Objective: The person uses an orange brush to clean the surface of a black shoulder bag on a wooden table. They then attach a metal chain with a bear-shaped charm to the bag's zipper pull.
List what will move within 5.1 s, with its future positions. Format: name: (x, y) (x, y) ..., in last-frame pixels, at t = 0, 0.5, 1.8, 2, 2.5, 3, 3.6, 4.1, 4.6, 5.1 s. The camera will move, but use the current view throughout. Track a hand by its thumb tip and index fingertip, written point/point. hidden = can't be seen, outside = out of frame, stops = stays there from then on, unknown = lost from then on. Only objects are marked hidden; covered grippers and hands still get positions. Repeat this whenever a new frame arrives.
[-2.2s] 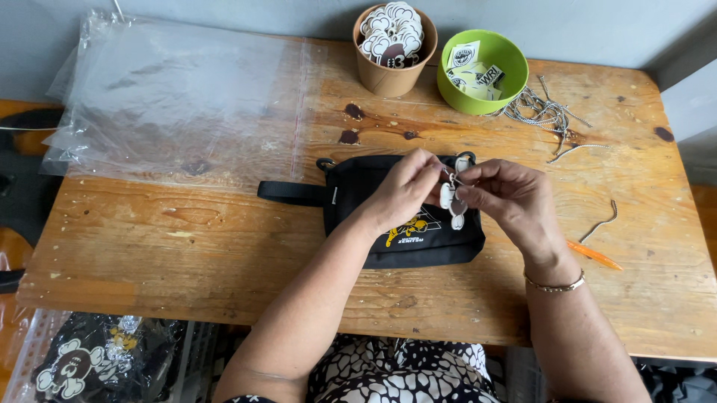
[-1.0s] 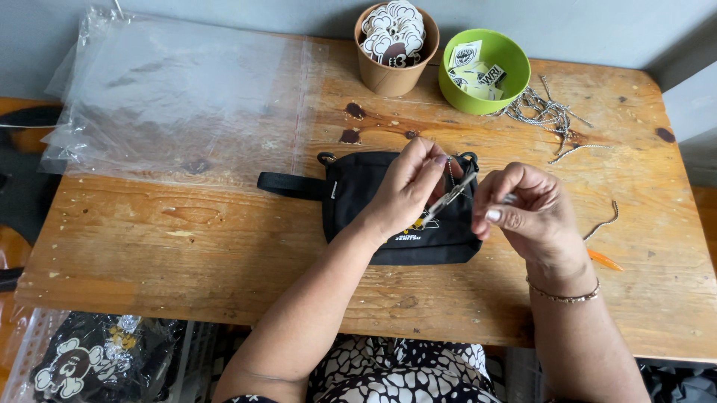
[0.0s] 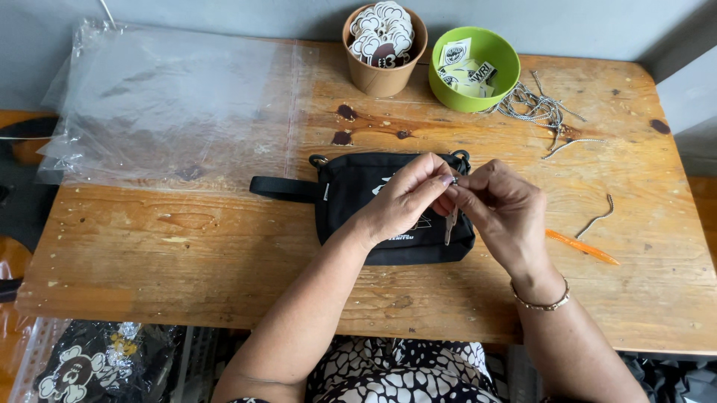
black printed shoulder bag: (397, 210) (395, 212) (382, 232) stops
bear-shaped charm with metal chain: (450, 223) (477, 245) (440, 241) stops
left hand: (449, 177)/(447, 187) (411, 180)/(405, 153) (425, 157)/(427, 159) (426, 159)/(424, 164) (431, 160)/(430, 166) (436, 166)/(437, 167) (429, 163)/(433, 165) (433, 160)/(435, 163) (434, 169)/(434, 166) (428, 171)/(435, 171)
right hand: (451, 190)/(452, 186) (501, 231)/(507, 232) (425, 191)/(427, 189) (425, 191)/(426, 191) (423, 192)/(427, 192) (425, 194)/(428, 193) (424, 193)/(427, 194) (424, 194)/(427, 195) (425, 194)/(426, 197) (425, 201)/(428, 201)

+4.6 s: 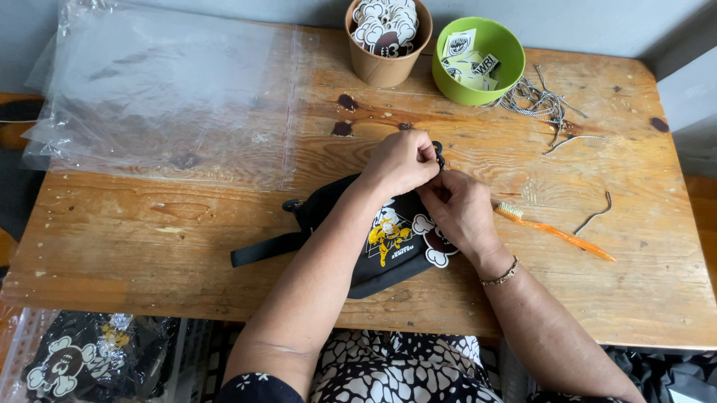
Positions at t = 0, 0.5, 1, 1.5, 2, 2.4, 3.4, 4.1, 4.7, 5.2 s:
black printed shoulder bag: (382, 229) (381, 230) (385, 232) (383, 233) (383, 234) (386, 236) (388, 240) (390, 245) stops
bear-shaped charm with metal chain: (439, 238) (444, 235) (444, 235) (445, 237) (446, 233) (442, 218) (445, 223) (447, 228) (450, 219) (451, 219)
left hand: (435, 163)/(435, 160) (429, 165)/(436, 165) (436, 168)/(429, 173) (433, 175)/(434, 169) (435, 170)/(438, 166) (446, 177)/(446, 170) (448, 187)/(445, 181) (445, 192)/(443, 194) (438, 186)/(435, 187) (436, 191)/(430, 186)
right hand: (425, 188)/(427, 191) (426, 196)/(428, 195) (426, 195)/(430, 197) (428, 196)/(431, 198) (436, 177)/(437, 183) (454, 160)/(454, 168) (453, 164)/(454, 166) (453, 168)/(457, 169) (446, 171)/(448, 171) (444, 174)/(446, 175)

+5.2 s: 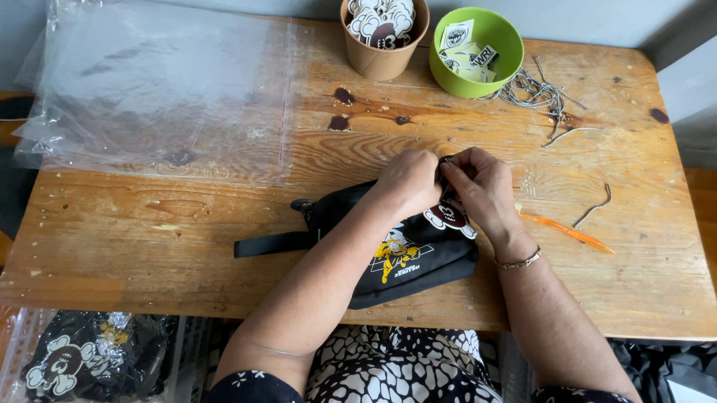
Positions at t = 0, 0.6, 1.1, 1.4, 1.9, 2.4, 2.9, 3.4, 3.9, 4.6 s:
black printed shoulder bag: (391, 242) (390, 242) (383, 226) (384, 223) (393, 222) (392, 230) (395, 228) (395, 227) (396, 234) (398, 238)
bear-shaped charm with metal chain: (450, 213) (453, 210) (430, 216) (433, 212) (441, 211) (440, 226) (444, 224) (442, 219) (448, 226) (450, 233)
left hand: (435, 185)/(429, 180) (432, 183)/(421, 190) (427, 154)/(422, 174) (423, 152)/(413, 165) (419, 156)/(413, 166) (430, 157)/(416, 172) (429, 156)/(416, 167) (433, 149)/(424, 159) (436, 158)/(443, 149) (419, 178)/(434, 173)
right hand: (443, 168)/(445, 169) (445, 168)/(447, 171) (436, 183)/(437, 182) (441, 179)/(444, 178) (447, 176)/(454, 176) (439, 181)/(442, 177) (444, 175)/(450, 176) (453, 167)/(452, 167) (450, 171)/(451, 170) (455, 174)/(456, 174)

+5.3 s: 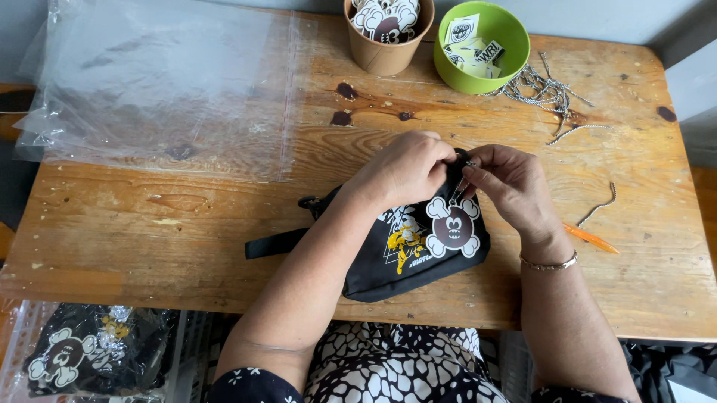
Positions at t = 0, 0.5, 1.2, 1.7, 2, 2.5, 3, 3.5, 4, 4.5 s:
bear-shaped charm with metal chain: (454, 227) (451, 227) (453, 226) (456, 221) (462, 220) (458, 220) (461, 217) (464, 221) stops
left hand: (442, 162)/(450, 167) (449, 168)/(452, 161) (454, 174)/(456, 165) (453, 178)/(453, 170) (459, 178)/(456, 171) (454, 173)/(453, 170) (453, 165)/(455, 165) (458, 158)/(450, 165) (454, 154)/(451, 159) (450, 159)/(448, 167)
right hand: (464, 171)/(467, 174) (464, 171)/(468, 174) (469, 164)/(473, 169) (478, 162)/(482, 167) (484, 159)/(487, 162) (473, 156)/(475, 157) (478, 156)/(481, 157) (462, 180)/(466, 177) (463, 175)/(469, 176) (461, 174)/(469, 175)

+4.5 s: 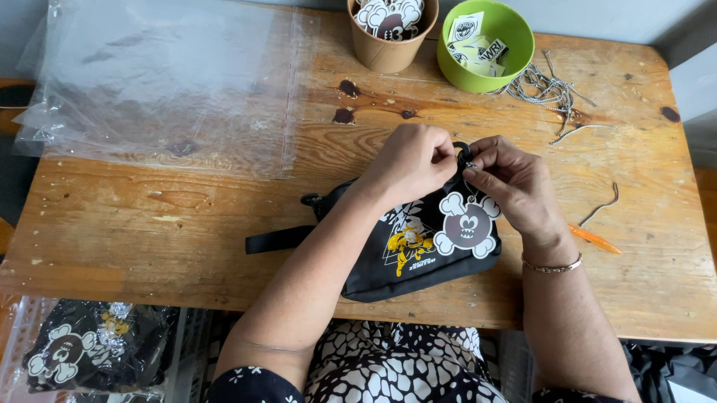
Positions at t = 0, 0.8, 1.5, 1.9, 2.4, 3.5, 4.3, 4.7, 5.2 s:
bear-shaped charm with metal chain: (467, 225) (466, 227) (464, 241) (462, 240) (475, 224) (478, 221) stops
left hand: (453, 158)/(451, 166) (455, 162)/(453, 162) (444, 174)/(439, 157) (434, 177)/(426, 149) (455, 164)/(452, 148) (454, 165)/(457, 152) (457, 167)/(463, 158) (458, 168)/(465, 158) (460, 162)/(466, 151)
right hand: (464, 173)/(471, 174) (461, 173)/(468, 175) (455, 187)/(460, 187) (462, 190)/(468, 191) (479, 159)/(483, 162) (474, 174)/(472, 166) (475, 176)/(473, 169) (474, 177)/(472, 169) (467, 175)/(465, 162)

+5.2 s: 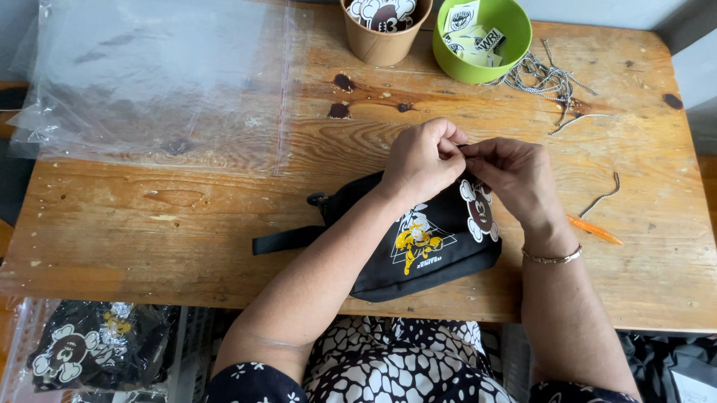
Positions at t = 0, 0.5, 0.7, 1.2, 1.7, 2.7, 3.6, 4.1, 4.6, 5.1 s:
left hand: (457, 155)/(463, 143) (453, 166)/(451, 151) (453, 167)/(451, 149) (454, 166)/(451, 145) (449, 164)/(452, 144) (448, 163)/(460, 157) (453, 160)/(460, 157) (449, 156)/(454, 157) (457, 151)/(453, 153) (458, 154)/(462, 149)

